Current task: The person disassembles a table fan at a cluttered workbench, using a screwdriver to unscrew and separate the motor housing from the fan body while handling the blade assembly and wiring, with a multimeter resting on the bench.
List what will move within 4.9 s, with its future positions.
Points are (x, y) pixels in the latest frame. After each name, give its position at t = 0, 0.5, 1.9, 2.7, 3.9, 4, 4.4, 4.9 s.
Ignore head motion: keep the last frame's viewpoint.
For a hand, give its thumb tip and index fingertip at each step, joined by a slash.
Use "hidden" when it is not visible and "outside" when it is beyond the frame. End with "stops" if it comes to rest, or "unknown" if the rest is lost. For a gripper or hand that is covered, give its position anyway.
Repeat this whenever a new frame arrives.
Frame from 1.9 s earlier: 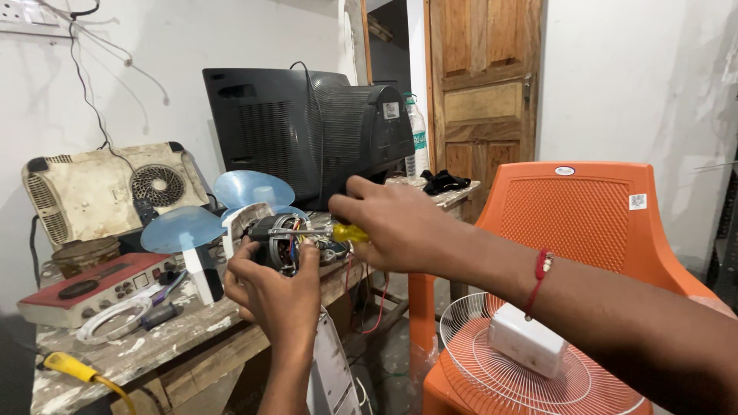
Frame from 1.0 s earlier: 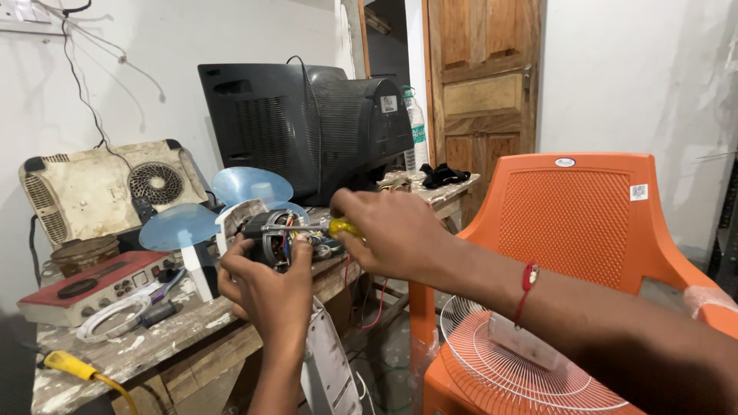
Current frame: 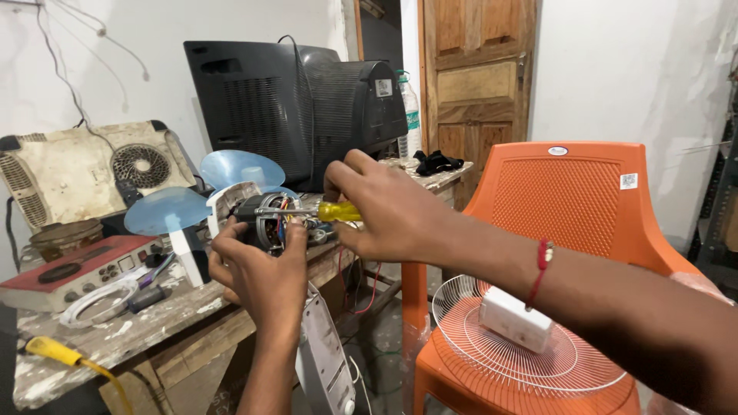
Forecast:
yellow-handled screwdriver: (316, 212) (316, 208) (312, 207) (311, 200) (314, 199) (312, 204) (314, 204) (354, 203)
left hand: (299, 229)/(242, 229) (299, 229)/(245, 230) (300, 227)/(247, 230) (299, 228)/(242, 231) (302, 223)/(235, 205) (301, 223)/(233, 206) (295, 226)/(228, 205) (302, 228)/(236, 209)
right hand: (341, 228)/(340, 194) (334, 208)/(340, 201) (326, 219)/(343, 203) (351, 208)/(343, 193) (340, 201)/(337, 186) (337, 213)/(337, 194) (330, 210)/(334, 204) (371, 207)/(371, 209)

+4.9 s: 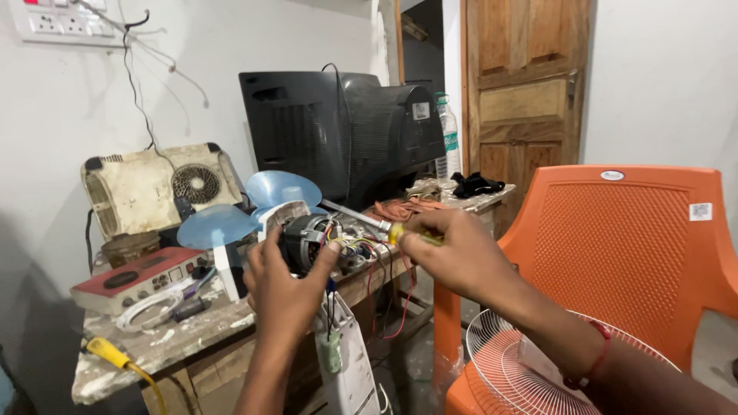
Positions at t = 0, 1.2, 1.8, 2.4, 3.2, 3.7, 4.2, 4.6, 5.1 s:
yellow-handled screwdriver: (386, 228) (198, 131) (141, 244) (121, 383) (125, 358) (107, 364) (100, 373) (101, 372) (120, 342)
left hand: (336, 251)/(274, 229) (175, 104)/(192, 118) (134, 230)/(150, 245) (147, 365)/(128, 375) (155, 357)/(122, 369) (146, 359)/(113, 371) (141, 363)/(115, 373) (146, 360)/(115, 372) (153, 315)/(157, 323)
right hand: (404, 234)/(404, 235) (263, 125)/(254, 163) (224, 256)/(219, 267) (207, 363)/(213, 343) (194, 347)/(195, 336) (190, 342)/(194, 330) (194, 336)/(186, 335) (195, 338)/(192, 340) (190, 320)/(194, 318)

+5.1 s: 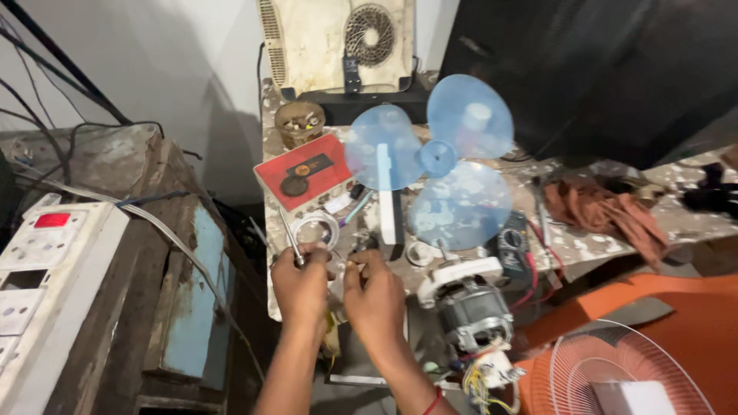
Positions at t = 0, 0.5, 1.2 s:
yellow-handled screwdriver: (297, 257) (329, 304) (473, 405)
long thin metal screw: hidden (379, 258) (641, 285)
left hand: (323, 243)/(323, 244) (336, 234)/(340, 245) (559, 205)/(514, 219)
right hand: (351, 265)/(354, 260) (416, 255)/(401, 269) outside/(628, 344)

